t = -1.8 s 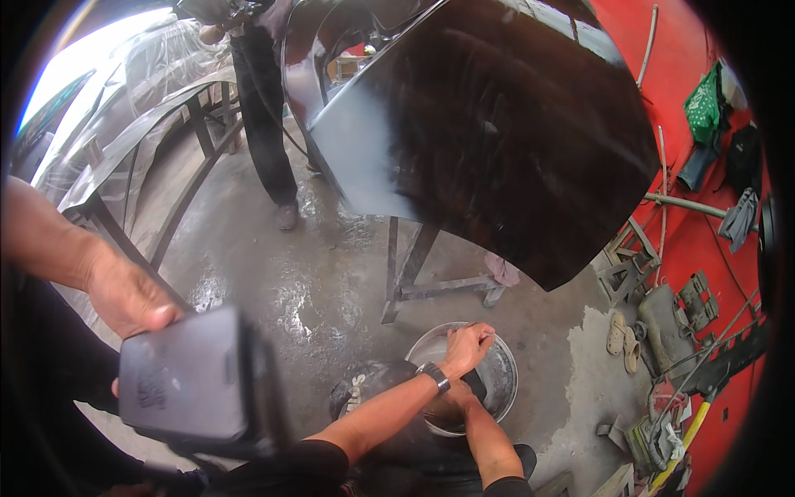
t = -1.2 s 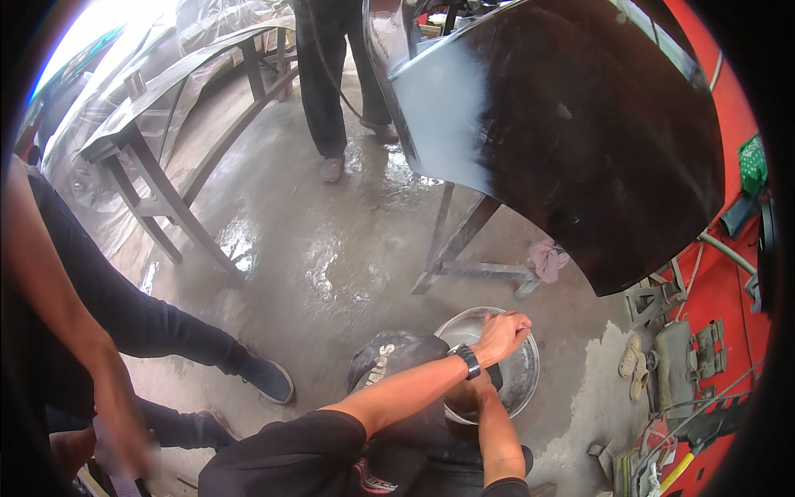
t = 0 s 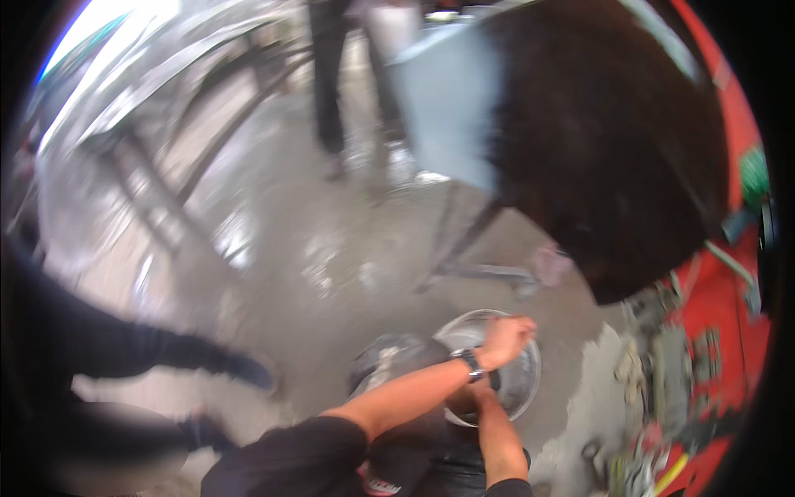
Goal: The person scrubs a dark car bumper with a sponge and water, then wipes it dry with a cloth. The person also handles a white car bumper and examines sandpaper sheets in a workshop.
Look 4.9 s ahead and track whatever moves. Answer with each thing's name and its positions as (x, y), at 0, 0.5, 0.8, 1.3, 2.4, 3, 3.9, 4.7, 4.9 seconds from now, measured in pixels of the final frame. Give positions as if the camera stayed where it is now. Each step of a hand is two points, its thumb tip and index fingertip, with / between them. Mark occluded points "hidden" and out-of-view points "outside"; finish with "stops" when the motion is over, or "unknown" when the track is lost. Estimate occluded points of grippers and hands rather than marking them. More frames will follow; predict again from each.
yellow sponge wrapped in grey sandpaper: hidden (548, 350) (671, 233) (643, 236) (679, 159) (694, 129) (662, 81) (687, 101) (596, 189)
left hand: (528, 334)/(529, 330) (531, 284)/(534, 281) (556, 256)/(567, 255) (561, 263)/(562, 276) (559, 265)/(561, 276) (560, 266)/(563, 275) (559, 269)/(561, 281) (566, 272)/(566, 283) (569, 273)/(571, 281)

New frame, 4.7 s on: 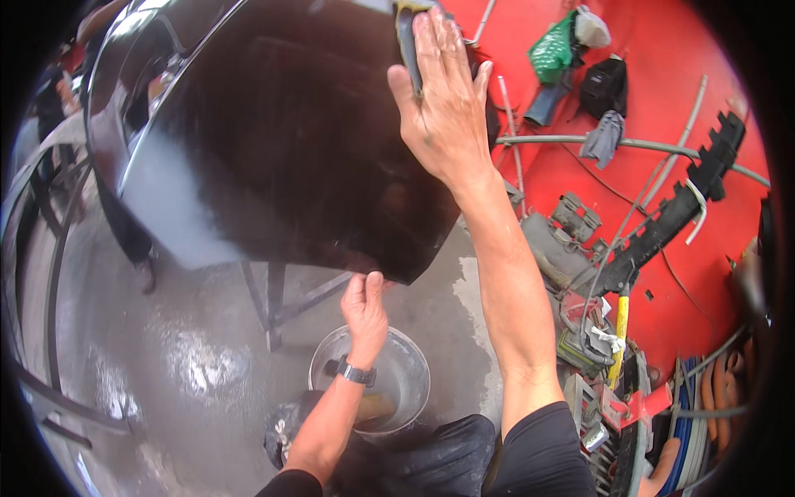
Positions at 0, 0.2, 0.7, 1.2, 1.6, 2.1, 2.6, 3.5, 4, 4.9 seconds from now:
yellow sponge wrapped in grey sandpaper: (419, 43) (346, 193) (323, 222) (377, 258) (279, 248) (334, 239) (379, 258) (411, 260) (461, 158) (400, 283)
left hand: (371, 273)/(380, 280) (375, 273)/(383, 276) (377, 277)/(378, 276) (386, 282)/(386, 272) (378, 282)/(379, 269) (368, 284)/(373, 272) (374, 281)/(381, 273) (358, 276)/(369, 282) (359, 271)/(371, 275) (297, 280)/(372, 264)
right hand: (375, 107)/(402, 42) (357, 246)/(345, 186) (346, 274)/(327, 224) (374, 289)/(358, 250) (309, 291)/(286, 244) (340, 291)/(337, 238) (377, 294)/(368, 249) (388, 279)/(415, 232) (430, 207)/(459, 164) (397, 300)/(391, 274)

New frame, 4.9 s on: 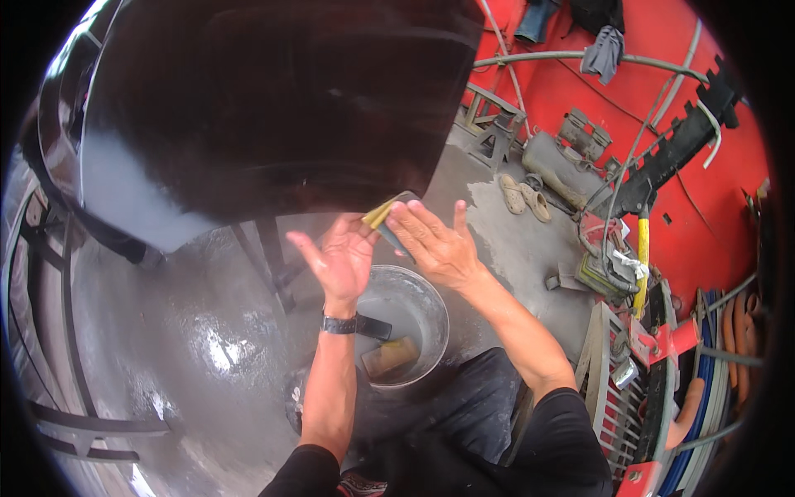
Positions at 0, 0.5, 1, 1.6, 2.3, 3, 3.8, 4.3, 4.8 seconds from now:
yellow sponge wrapped in grey sandpaper: (394, 220) (373, 204) (450, 9) (407, 306) hidden hidden hidden hidden hidden
pink wiping cloth: hidden hidden hidden hidden hidden (399, 287) (391, 320) (397, 320) (408, 324)
left hand: (281, 238)/(359, 203) (282, 241)/(347, 195) (274, 245)/(350, 201) (378, 329)/(369, 336) (364, 351)/(354, 353) (404, 283)/(398, 283) (406, 325)/(403, 325) (393, 314)/(393, 310) (410, 314)/(410, 309)
right hand: (394, 239)/(380, 211) (362, 248)/(360, 201) (437, 60)/(459, 21) (393, 311)/(403, 289) (390, 307)/(400, 293) (418, 271)/(394, 276) (401, 310)/(385, 292) (387, 323)/(393, 320) (398, 328)/(403, 326)

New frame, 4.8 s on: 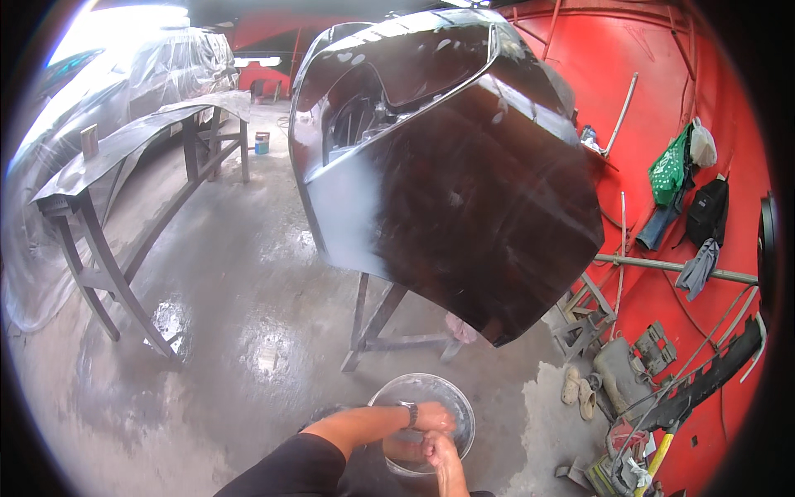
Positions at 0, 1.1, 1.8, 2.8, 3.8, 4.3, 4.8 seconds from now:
pink wiping cloth: (435, 437) (470, 410) (555, 387) (399, 293) (549, 236) (487, 312) (352, 214)
left hand: (442, 431)/(444, 428) (474, 415)/(467, 411) (471, 403)/(472, 394) (379, 284)/(405, 230) (572, 269)/(597, 243) (487, 331)/(517, 310) (369, 231)/(348, 187)
right hand: (426, 435)/(431, 436) (485, 404)/(474, 412) (569, 387)/(568, 393) (549, 340)/(522, 319) (544, 336)/(498, 304) (546, 336)/(506, 298) (558, 333)/(502, 302)

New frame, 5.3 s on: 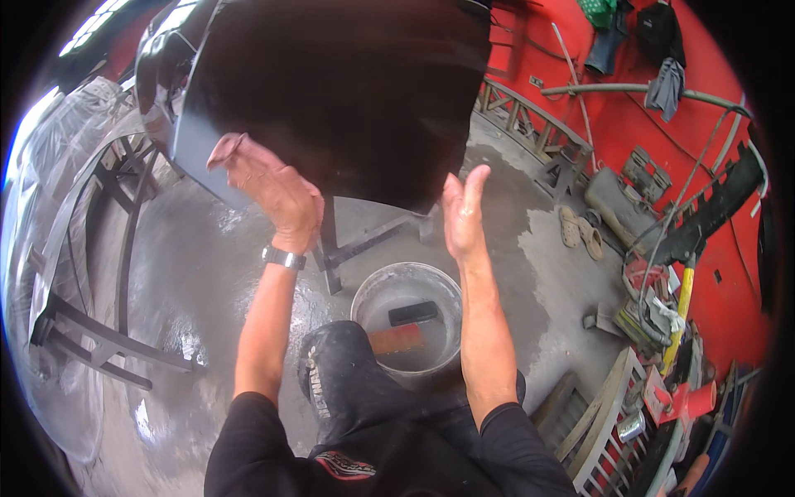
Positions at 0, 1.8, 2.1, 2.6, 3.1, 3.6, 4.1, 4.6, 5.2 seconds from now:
pink wiping cloth: (263, 171) (474, 68) (378, 128) (444, 107) (413, 170) (263, 33) (229, 184) (313, 185) (318, 174)
left hand: (292, 167)/(246, 146) (296, 212)/(344, 187) (291, 210)/(346, 189) (276, 218)/(340, 195) (273, 220)/(336, 197) (285, 229)/(351, 198) (297, 229)/(366, 186) (300, 234)/(359, 186) (227, 250)/(259, 196)
right hand: (490, 169)/(419, 159) (404, 103)/(450, 18) (359, 167)/(349, 127) (422, 131)/(423, 87) (395, 188)/(400, 146) (265, 78)/(227, 29) (247, 200)/(217, 191) (340, 204)/(296, 193) (330, 193)/(304, 176)

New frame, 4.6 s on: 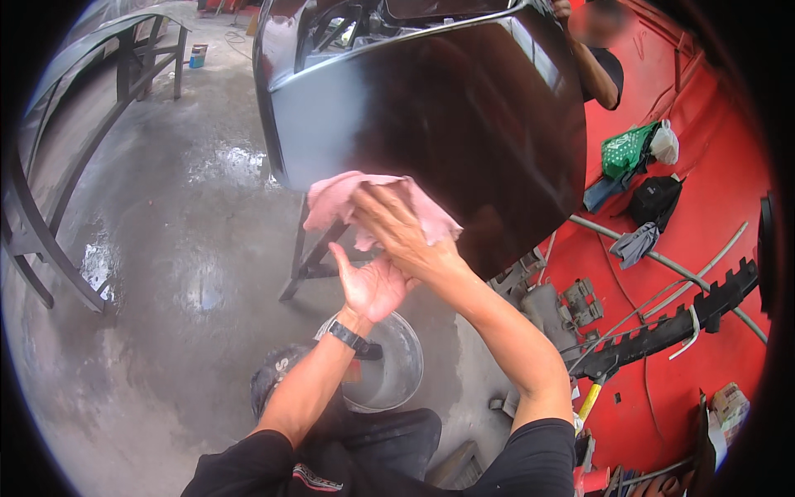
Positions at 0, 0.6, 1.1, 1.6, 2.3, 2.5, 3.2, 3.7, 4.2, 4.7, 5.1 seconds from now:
pink wiping cloth: (376, 209) (387, 202) (363, 201) (490, 239) (351, 95) (299, 113) (278, 249) (264, 123) outside (270, 58) outside
left hand: (328, 244)/(407, 230) (231, 214)/(298, 180) (207, 202)/(278, 174) (210, 198)/(274, 178) (217, 207)/(282, 185) (225, 212)/(292, 183) (237, 263)/(268, 238) (252, 129)/(269, 119) outside (295, 89)/(293, 51) outside
right hand: (389, 239)/(358, 207) (386, 225)/(374, 197) (367, 220)/(352, 186) (474, 250)/(481, 227) (334, 126)/(330, 72) (288, 142)/(273, 100) (269, 264)/(268, 244) (483, 270)/(443, 231) (481, 267)/(435, 230) (483, 273)/(432, 240) (476, 274)/(417, 241)

